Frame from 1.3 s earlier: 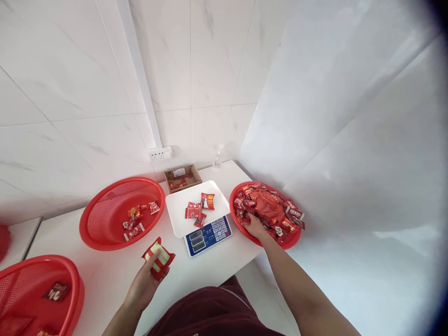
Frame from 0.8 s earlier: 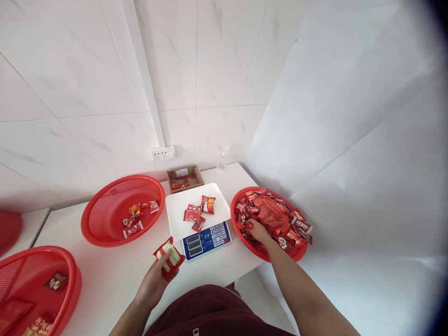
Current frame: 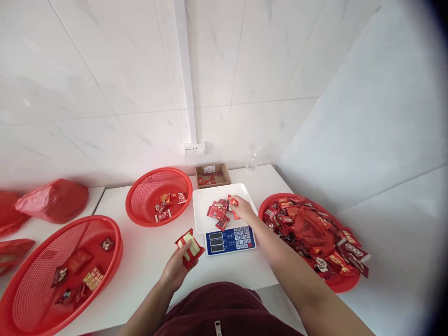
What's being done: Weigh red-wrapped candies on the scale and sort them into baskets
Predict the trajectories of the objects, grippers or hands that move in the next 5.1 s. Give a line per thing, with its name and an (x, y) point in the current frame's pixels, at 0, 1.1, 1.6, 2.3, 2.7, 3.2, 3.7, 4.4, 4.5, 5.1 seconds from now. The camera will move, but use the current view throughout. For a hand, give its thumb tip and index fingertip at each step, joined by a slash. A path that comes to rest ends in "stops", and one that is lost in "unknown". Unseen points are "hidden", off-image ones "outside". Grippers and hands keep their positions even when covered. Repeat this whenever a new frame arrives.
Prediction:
red and cream snack packet: (190, 248) (184, 252) (183, 258) (211, 260) (204, 260) (216, 269) (216, 273) (210, 269) stops
small bright red candy: (233, 202) (272, 228) (245, 235) (227, 248) (227, 217) stops
left hand: (190, 241)/(192, 242) (185, 243)/(187, 249) (184, 248)/(187, 254) (215, 266)/(212, 249) (208, 263)/(206, 252) (218, 279)/(213, 264) (216, 281)/(214, 270) (209, 266)/(210, 260) stops
right hand: (231, 206)/(228, 201) (270, 227)/(270, 222) (242, 236)/(242, 237) (225, 250)/(225, 241) (234, 226)/(237, 214) (214, 272)/(208, 261) (217, 268)/(214, 272) (231, 221)/(227, 215) stops

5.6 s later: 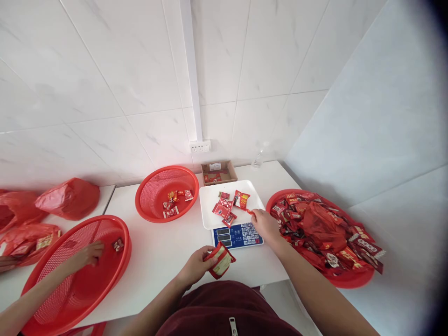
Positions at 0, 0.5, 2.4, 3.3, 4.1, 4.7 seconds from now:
red and cream snack packet: (221, 259) (229, 261) (279, 238) stops
red packet with white dots: (221, 210) (221, 210) (221, 210) (221, 210) (214, 196) (160, 200)
small bright red candy: (251, 213) (224, 247) hidden hidden hidden hidden
left hand: (220, 256)/(221, 253) (229, 256)/(227, 251) unknown
right hand: (256, 215)/(253, 215) (227, 251)/(224, 244) (283, 233)/(284, 238) stops

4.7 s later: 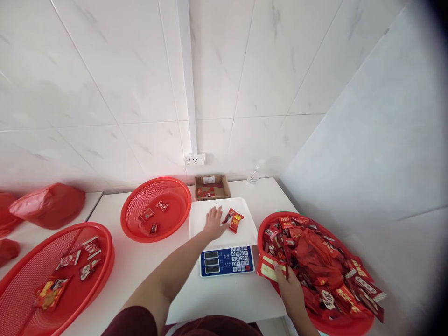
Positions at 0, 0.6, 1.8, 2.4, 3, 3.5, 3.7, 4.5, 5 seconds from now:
red and cream snack packet: (270, 269) (270, 269) (211, 224) stops
red and yellow snack packet: (234, 219) (218, 224) hidden hidden hidden hidden hidden hidden hidden
maroon packet with white lettering: hidden hidden hidden hidden hidden (290, 253) (241, 271) (232, 233) (232, 233)
orange-red candy with white lettering: hidden hidden hidden hidden hidden hidden (251, 261) (240, 222) (227, 214)
small square red candy packet: hidden hidden hidden hidden hidden (277, 250) (234, 260) (200, 253) (206, 262)
left hand: (230, 222)/(221, 206) (220, 222)/(220, 219) (195, 257)/(198, 250) (216, 285)/(221, 281) (220, 285)/(225, 281) (229, 278)/(230, 271) (234, 266)/(233, 257) (205, 257)/(205, 253) (212, 264)/(210, 258)
right hand: (276, 262)/(275, 266) (276, 262)/(276, 266) (269, 262)/(275, 248) (290, 257)/(286, 256) (286, 262)/(283, 259) (284, 253)/(282, 250) (247, 266)/(245, 263) (236, 224)/(236, 215) (266, 239)/(262, 232)

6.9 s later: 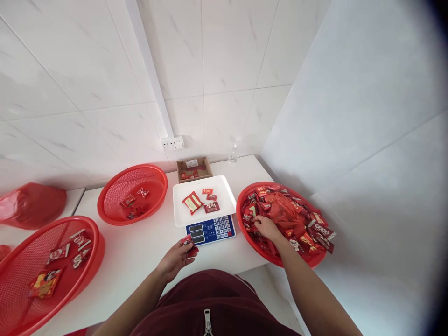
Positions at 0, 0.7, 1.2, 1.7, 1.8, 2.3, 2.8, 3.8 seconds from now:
small red and gold candy: hidden hidden (254, 203) (214, 194) (204, 202) stops
right hand: (255, 224)/(250, 224) (255, 241)/(249, 234) (250, 207)/(248, 203) (209, 199)/(208, 189) (205, 197)/(207, 185) (234, 192)/(236, 188) (248, 223)/(251, 221) (250, 208)/(252, 206)

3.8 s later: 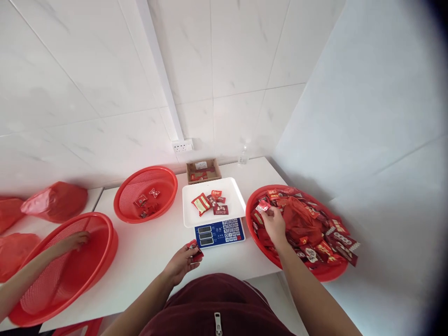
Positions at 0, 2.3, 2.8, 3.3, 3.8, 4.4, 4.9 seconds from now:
red plastic mesh basket: (146, 194) (146, 194) (146, 194) (146, 194) (150, 234) (126, 200) (139, 201)
red packet with white dots: (141, 201) (141, 201) (141, 201) (141, 201) (150, 220) (107, 253) (59, 290)
red and white candy packet: (154, 193) (154, 193) (154, 193) (154, 193) (165, 226) hidden hidden
small square red candy packet: (193, 246) (249, 237) stops
pinkish red candy packet: (263, 207) (230, 204) stops
right hand: (260, 211)/(263, 209) (254, 234)/(257, 239) (254, 233)/(255, 237) (252, 232)/(255, 237) stops

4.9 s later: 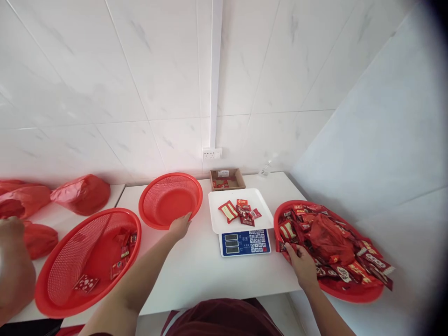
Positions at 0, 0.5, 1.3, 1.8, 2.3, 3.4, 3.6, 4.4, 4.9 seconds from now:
red and cream snack packet: (229, 211) (226, 207) (190, 203) stops
red plastic mesh basket: (171, 201) (187, 198) stops
maroon packet with white lettering: (247, 219) (247, 219) (247, 219) (259, 214) (253, 208) (216, 207) stops
orange-red candy with white lettering: (242, 203) (242, 203) (242, 203) (245, 202) (248, 201) (187, 212) stops
small square red candy packet: (281, 246) (283, 246) (282, 247) (282, 247) (283, 246) (279, 242) (249, 216) (219, 205) (219, 205)
small red and gold candy: (239, 210) (239, 210) (239, 210) (243, 199) hidden (188, 217) stops
pinkish red candy packet: (255, 214) (255, 214) (255, 214) (255, 214) hidden (220, 199) (206, 204) stops
left hand: (191, 221)/(191, 214) (243, 226)/(243, 208) (211, 199)/(211, 192) (262, 224)/(261, 206) (248, 203)/(243, 205) (215, 209)/(219, 206) (204, 218)/(202, 210) (211, 225)/(209, 217) (220, 234)/(219, 226)
right hand: (287, 244)/(288, 250) (288, 242)/(289, 249) (289, 241)/(289, 248) (290, 240)/(291, 248) (291, 239)/(293, 248) (283, 235)/(282, 240) (264, 220)/(261, 217) (293, 243)/(296, 247) (287, 241)/(296, 234)

